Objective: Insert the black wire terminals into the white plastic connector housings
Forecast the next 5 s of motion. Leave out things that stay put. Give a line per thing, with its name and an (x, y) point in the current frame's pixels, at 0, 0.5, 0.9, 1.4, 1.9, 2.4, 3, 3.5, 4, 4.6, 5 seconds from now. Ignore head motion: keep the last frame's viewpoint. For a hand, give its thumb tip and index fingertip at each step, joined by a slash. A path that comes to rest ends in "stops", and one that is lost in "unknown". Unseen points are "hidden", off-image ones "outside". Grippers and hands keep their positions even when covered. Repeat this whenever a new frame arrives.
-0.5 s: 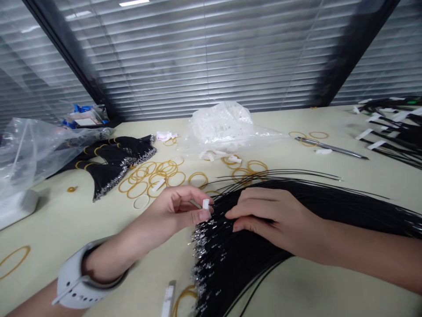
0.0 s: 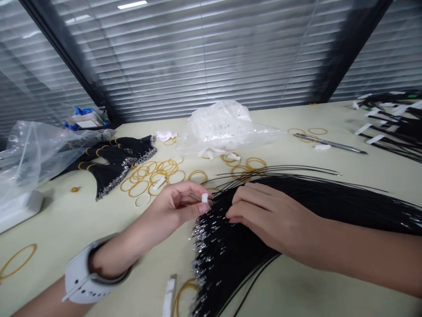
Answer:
white plastic connector housing: (205, 199) (209, 201) (210, 203) (211, 203) (214, 208) (211, 203) (214, 208) (217, 210) (203, 192) (200, 192) (200, 191)
black wire with metal terminal: (222, 203) (226, 201) (226, 200) (226, 201) (227, 206) (227, 199) (227, 205) (225, 207) (222, 187) (218, 185) (218, 184)
left hand: (213, 206)/(209, 200) (218, 208)/(213, 203) (218, 211)/(214, 205) (219, 212)/(214, 207) (222, 218)/(219, 212) (219, 210)/(214, 207) (223, 217)/(219, 212) (224, 218)/(224, 215) (210, 197)/(207, 194) (208, 197)/(205, 194) (209, 196)/(205, 191)
right hand: (240, 218)/(233, 221) (240, 198)/(237, 204) (238, 200)/(236, 205) (239, 202)/(237, 206) (239, 207)/(235, 211) (240, 200)/(237, 205) (238, 206)/(233, 209) (238, 208)/(231, 209) (248, 245)/(241, 248) (239, 198)/(233, 204) (238, 198)/(234, 202)

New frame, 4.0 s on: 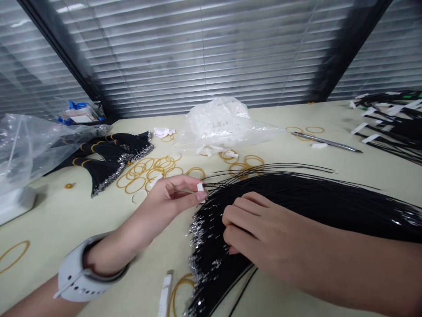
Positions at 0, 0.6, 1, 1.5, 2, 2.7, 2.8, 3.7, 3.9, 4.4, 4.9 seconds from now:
white plastic connector housing: (200, 188) (198, 189) (197, 188) (198, 189) (199, 191) (200, 193) (201, 194) (203, 196) (203, 195) (206, 199) (212, 204)
black wire with metal terminal: (219, 184) (216, 181) (215, 181) (216, 181) (217, 183) (218, 184) (219, 184) (220, 185) (220, 185) (223, 187) (226, 193)
black wire with metal terminal: hidden (226, 194) (227, 195) (226, 200) (227, 200) (225, 203) (225, 204) (223, 202) (221, 208) (220, 214) (220, 215)
left hand: (207, 194)/(204, 191) (205, 194)/(202, 191) (206, 193)/(202, 188) (206, 194)/(204, 191) (208, 195)/(207, 192) (208, 198)/(205, 194) (209, 199)/(206, 194) (212, 201)/(205, 201) (212, 201)/(205, 199) (214, 206)/(209, 204) (221, 211)/(214, 207)
right hand: (245, 241)/(238, 244) (236, 195)/(230, 201) (235, 195)/(231, 199) (236, 201)/(236, 204) (235, 200)/(237, 210) (232, 203)/(233, 211) (232, 203)/(233, 211) (234, 203)/(233, 208) (232, 208)/(227, 209) (229, 213)/(226, 217) (230, 219)/(224, 224)

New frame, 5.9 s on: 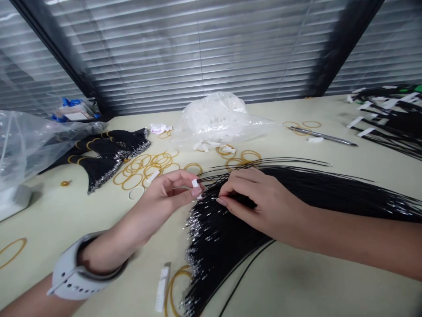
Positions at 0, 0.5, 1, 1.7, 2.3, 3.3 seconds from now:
black wire with metal terminal: (216, 199) (220, 195) (220, 199) (219, 195) (209, 181) (208, 179)
left hand: (203, 190)/(200, 185) (203, 190)/(200, 186) (207, 193)/(206, 189) (205, 207)/(210, 175) (198, 184)/(199, 178) (198, 184)/(199, 181)
right hand: (224, 199)/(225, 200) (229, 195)/(231, 199) (229, 199)/(229, 203) (229, 195)/(228, 198) (228, 222)/(227, 226) (226, 197)/(230, 206)

